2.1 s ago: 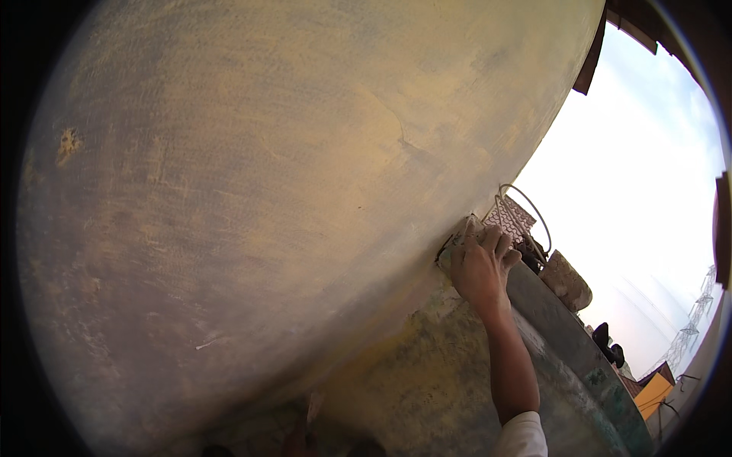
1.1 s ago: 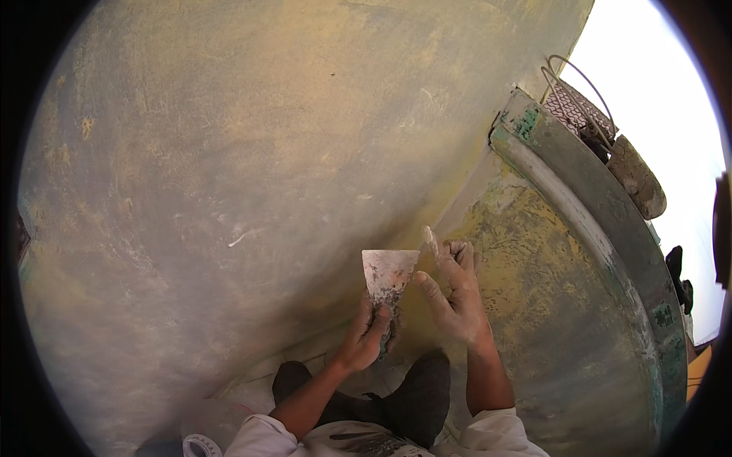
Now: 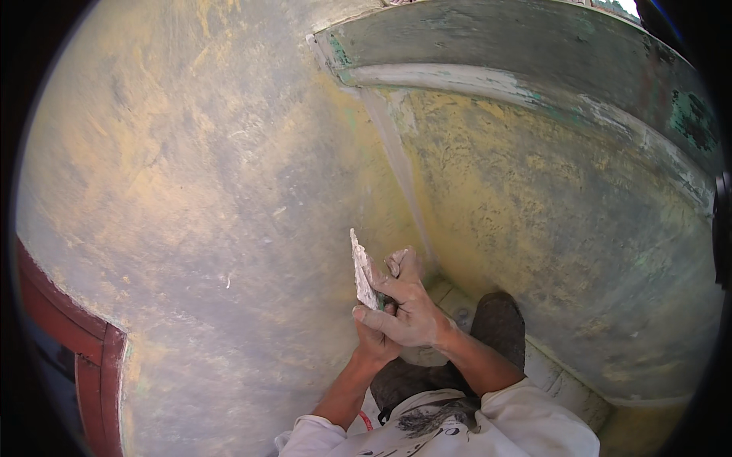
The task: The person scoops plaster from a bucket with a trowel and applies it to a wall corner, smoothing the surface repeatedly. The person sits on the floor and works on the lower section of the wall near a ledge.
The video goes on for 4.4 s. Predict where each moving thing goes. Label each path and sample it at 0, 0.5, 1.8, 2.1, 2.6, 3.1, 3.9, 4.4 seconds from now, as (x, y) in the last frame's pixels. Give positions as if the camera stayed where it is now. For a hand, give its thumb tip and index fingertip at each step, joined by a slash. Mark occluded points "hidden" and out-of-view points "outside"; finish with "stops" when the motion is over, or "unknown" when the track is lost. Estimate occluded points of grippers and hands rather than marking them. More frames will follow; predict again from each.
metal putty knife with green handle: (365, 278) (358, 279) (387, 266) (394, 272) (386, 276) (396, 278) (410, 275) (408, 281)
left hand: (394, 306)/(392, 289) (397, 310)/(382, 288) (398, 286)/(397, 269) (400, 289)/(395, 268) (392, 296)/(389, 277) (401, 298)/(399, 282) (419, 301)/(412, 279) (411, 302)/(407, 285)
right hand: (359, 316)/(362, 270) (356, 317)/(355, 283) (369, 78)/(351, 31) (367, 69)/(355, 28) (360, 73)/(353, 39) (377, 63)/(355, 29) (368, 61)/(352, 23) (377, 60)/(364, 25)

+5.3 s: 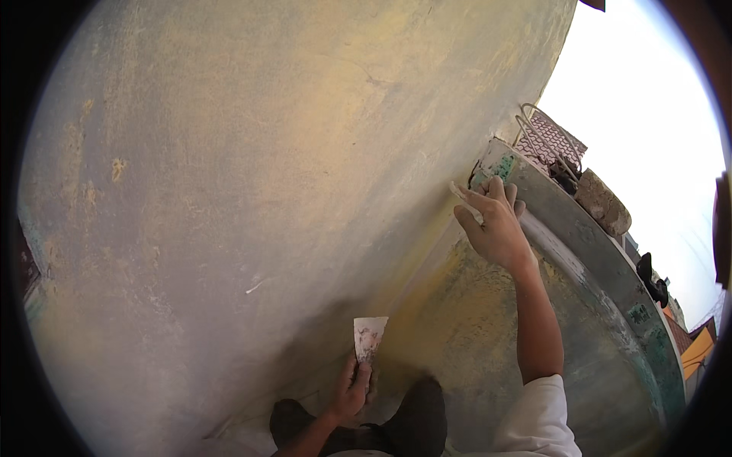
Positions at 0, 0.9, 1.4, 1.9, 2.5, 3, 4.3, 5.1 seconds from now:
metal putty knife with green handle: (367, 344) (423, 379) (416, 387) (389, 383) (340, 366) (344, 366) (330, 356) (345, 354)
left hand: (365, 364)/(370, 353) (402, 386)/(425, 376) (390, 399)/(422, 388) (374, 390)/(401, 378) (323, 382)/(343, 369) (326, 379)/(345, 377) (314, 362)/(320, 397) (331, 367)/(335, 389)
right hand: (461, 215)/(462, 196) (451, 366)/(444, 348) (438, 372)/(434, 363) (439, 352)/(433, 324) (457, 189)/(454, 167) (476, 192)/(480, 160) (461, 215)/(468, 201) (483, 195)/(491, 156)

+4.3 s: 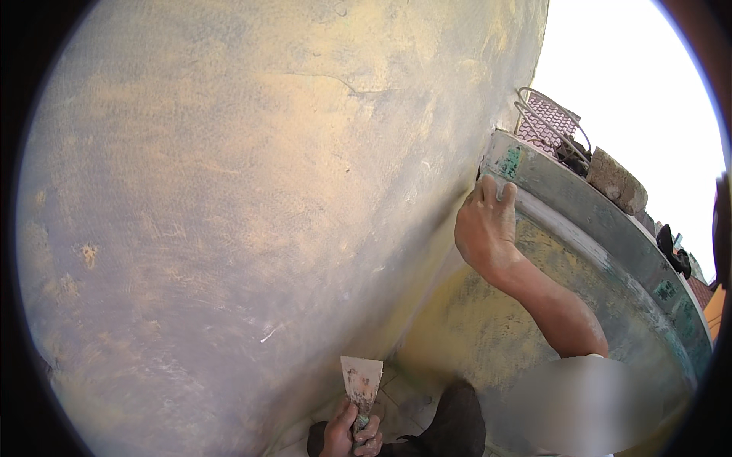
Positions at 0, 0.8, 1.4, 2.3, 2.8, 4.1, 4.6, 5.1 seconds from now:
metal putty knife with green handle: (361, 388) (376, 383) (372, 382) (374, 385) (387, 376) (465, 380) (476, 393) (450, 394)
small blue-patterned plaster bowl: (398, 413) (398, 413) (398, 413) (398, 413) (398, 413) (398, 413) (372, 409) (382, 400)
left hand: (345, 397)/(357, 430) (363, 399)/(371, 419) (362, 400)/(371, 414) (362, 399)/(370, 417) (380, 401)/(392, 381) (372, 415)/(333, 399) (370, 437)/(346, 405) (385, 427)/(341, 404)
right hand: (474, 224)/(479, 208) (494, 199)/(496, 157) (506, 178)/(516, 142) (462, 226)/(471, 187) (463, 339)/(458, 296) (467, 396)/(453, 400) (478, 411)/(471, 408) (438, 414)/(439, 413)

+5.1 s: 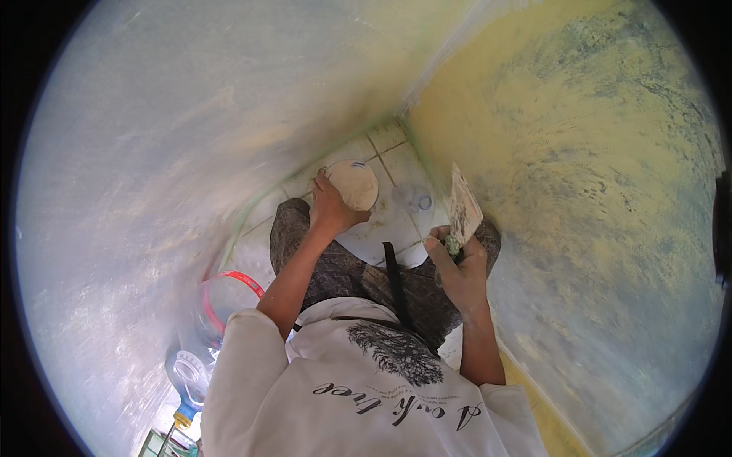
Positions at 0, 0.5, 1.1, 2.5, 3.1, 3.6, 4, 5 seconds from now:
metal putty knife with green handle: (462, 215) (441, 175) (427, 198) (388, 257) (386, 263) (362, 247) (344, 251) (354, 226)
small blue-patterned plaster bowl: (351, 186) (348, 212) (353, 237) (359, 226) (351, 215) (356, 196) (325, 197) (328, 189)
left hand: (367, 215)/(321, 168) (370, 256)/(300, 192) (289, 207)/(346, 173) (300, 189)/(372, 160) (287, 218)/(351, 157) (307, 201)/(353, 138) (274, 206)/(322, 136) (280, 190)/(322, 126)
right hand: (430, 239)/(433, 236) (403, 211)/(406, 197) (442, 248)/(451, 206) (448, 317)/(393, 263) (431, 317)/(432, 297) (385, 300)/(399, 293) (382, 294)/(409, 300) (387, 282)/(397, 274)

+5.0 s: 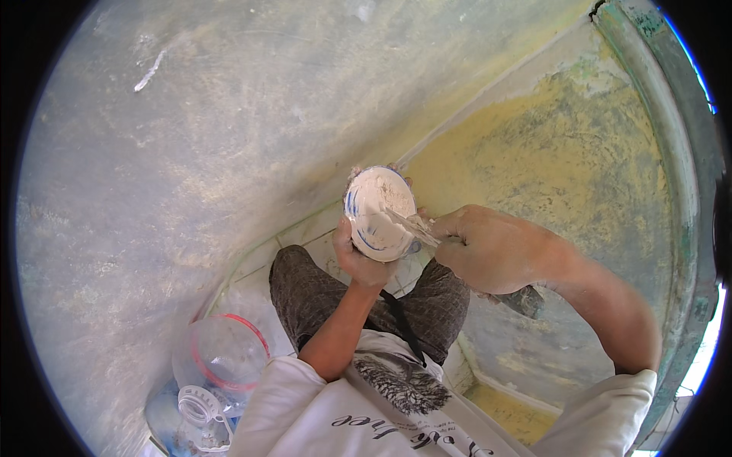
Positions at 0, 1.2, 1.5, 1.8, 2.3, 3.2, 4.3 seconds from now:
metal putty knife with green handle: (416, 230) (423, 238) (430, 236) (434, 229) (449, 192) (475, 176) (456, 154)
small blue-patterned plaster bowl: (381, 214) (373, 205) (368, 220) (363, 231) (361, 239) stops
left hand: (339, 214)/(369, 171) (334, 195)/(366, 176) (341, 209)/(358, 200) (341, 221)/(345, 216) (362, 217)/(357, 213) (479, 205)/(487, 161) (457, 185)/(465, 140)
right hand: (448, 256)/(441, 262) (447, 254)/(440, 266) (454, 253)/(438, 258) (452, 249)/(435, 244) (469, 217)/(459, 187) (532, 246)/(501, 191) (498, 206)/(464, 149)

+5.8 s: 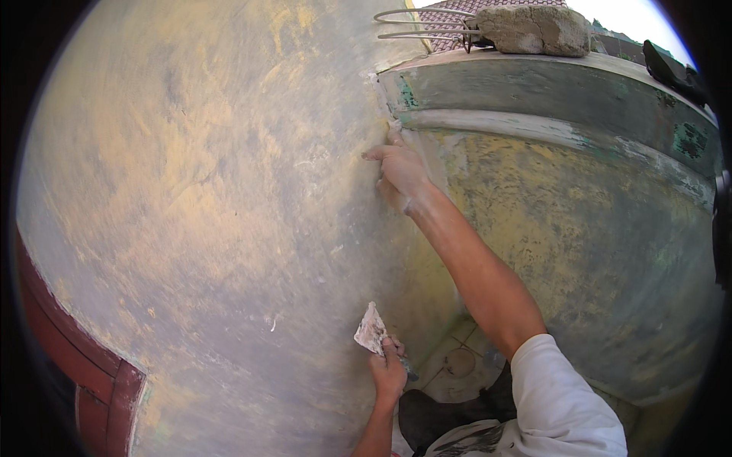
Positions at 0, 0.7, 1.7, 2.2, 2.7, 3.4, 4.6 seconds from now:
metal putty knife with green handle: (374, 335) (373, 336) (410, 335) (416, 333) (420, 334) (429, 333) (431, 331)
left hand: (386, 336)/(398, 345) (385, 339)/(398, 347) (414, 342)/(428, 348) (419, 341)/(430, 346) (422, 342)/(432, 347) (431, 344)/(440, 350) (433, 341)/(444, 336)
right hand: (366, 155)/(380, 129) (351, 139)/(362, 121) (438, 154)/(418, 110) (435, 133)/(412, 92) (441, 158)/(419, 114) (440, 156)/(417, 115) (444, 130)/(421, 90)

